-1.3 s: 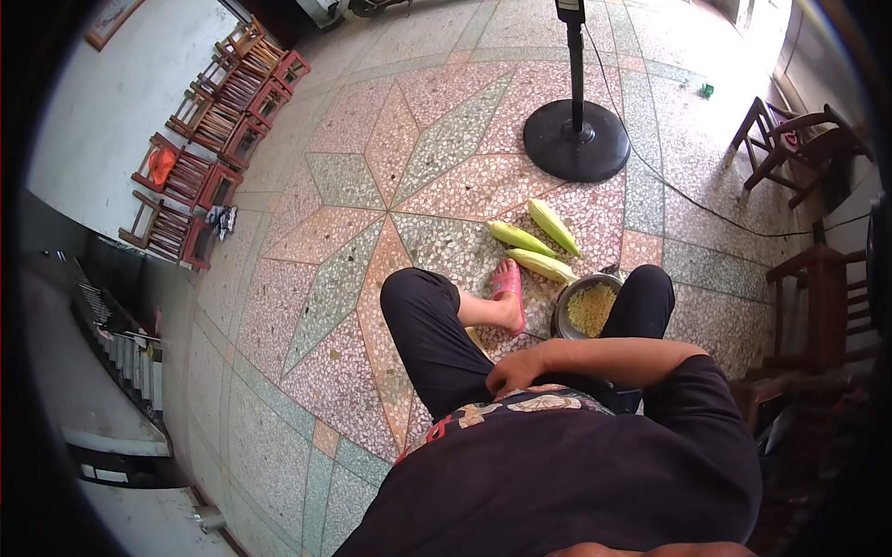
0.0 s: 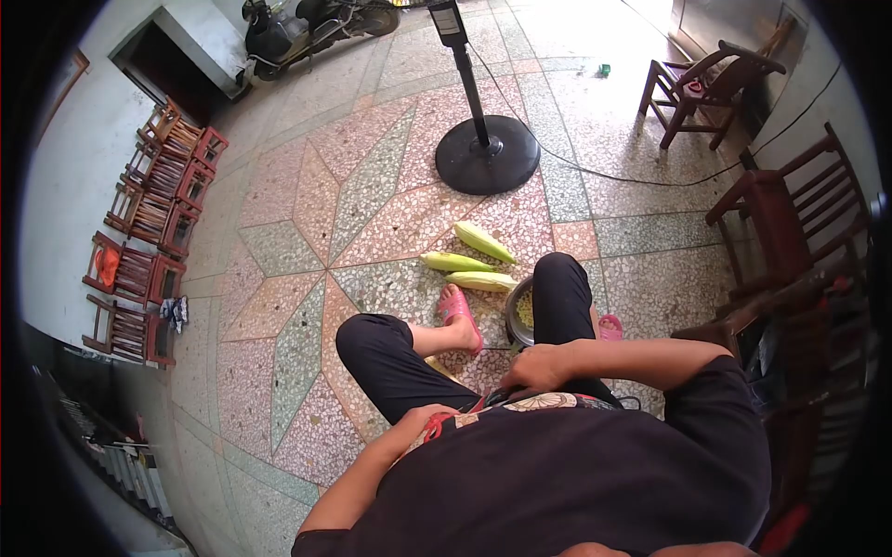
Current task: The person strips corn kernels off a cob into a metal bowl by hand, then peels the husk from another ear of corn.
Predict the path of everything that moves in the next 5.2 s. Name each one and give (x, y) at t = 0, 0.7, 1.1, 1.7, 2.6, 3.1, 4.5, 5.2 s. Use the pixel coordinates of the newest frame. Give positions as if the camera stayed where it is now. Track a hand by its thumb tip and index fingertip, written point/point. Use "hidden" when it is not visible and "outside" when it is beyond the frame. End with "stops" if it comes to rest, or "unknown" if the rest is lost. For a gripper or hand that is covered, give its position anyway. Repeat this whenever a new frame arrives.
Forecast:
metal bowl of corn kernels: (524, 312) (524, 312) (524, 312) (531, 307) (492, 300) (423, 290) stops
pale ear of corn with husk: (481, 281) (481, 281) (481, 281) (481, 281) (481, 281) (481, 281) (497, 216) (523, 244)
right hand: (518, 399)/(514, 390) (551, 392)/(556, 381) (589, 403)/(581, 400) (528, 285)/(529, 276) (522, 291)/(529, 288) (457, 311)/(460, 309) (497, 243)/(501, 219) (537, 209)/(540, 223)

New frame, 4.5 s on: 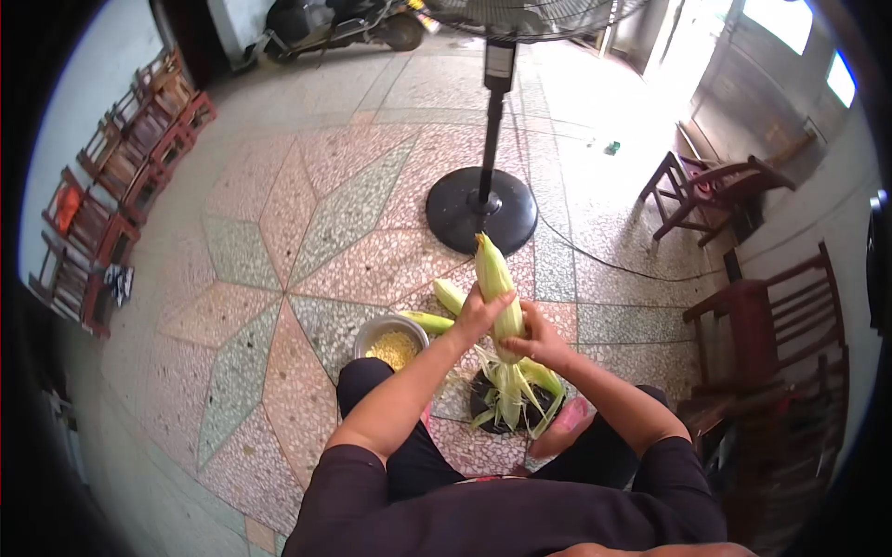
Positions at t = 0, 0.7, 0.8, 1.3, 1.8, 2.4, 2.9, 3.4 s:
pale ear of corn with husk: (498, 295) (519, 330) (518, 330) (516, 328) (510, 334) (435, 287) (497, 345) (512, 361)
left hand: (509, 295)/(499, 280) (533, 348)/(520, 312) (535, 347)/(520, 312) (522, 287)/(536, 296) (513, 283)/(532, 298) (396, 237)/(420, 246) (502, 288)/(516, 305) (539, 318)/(539, 320)
right hand: (505, 338)/(509, 307) (555, 308)/(552, 322) (554, 309)/(549, 319) (556, 298)/(550, 306) (545, 298)/(535, 301) (520, 391)/(520, 395) (532, 350)/(531, 353) (547, 310)/(542, 317)

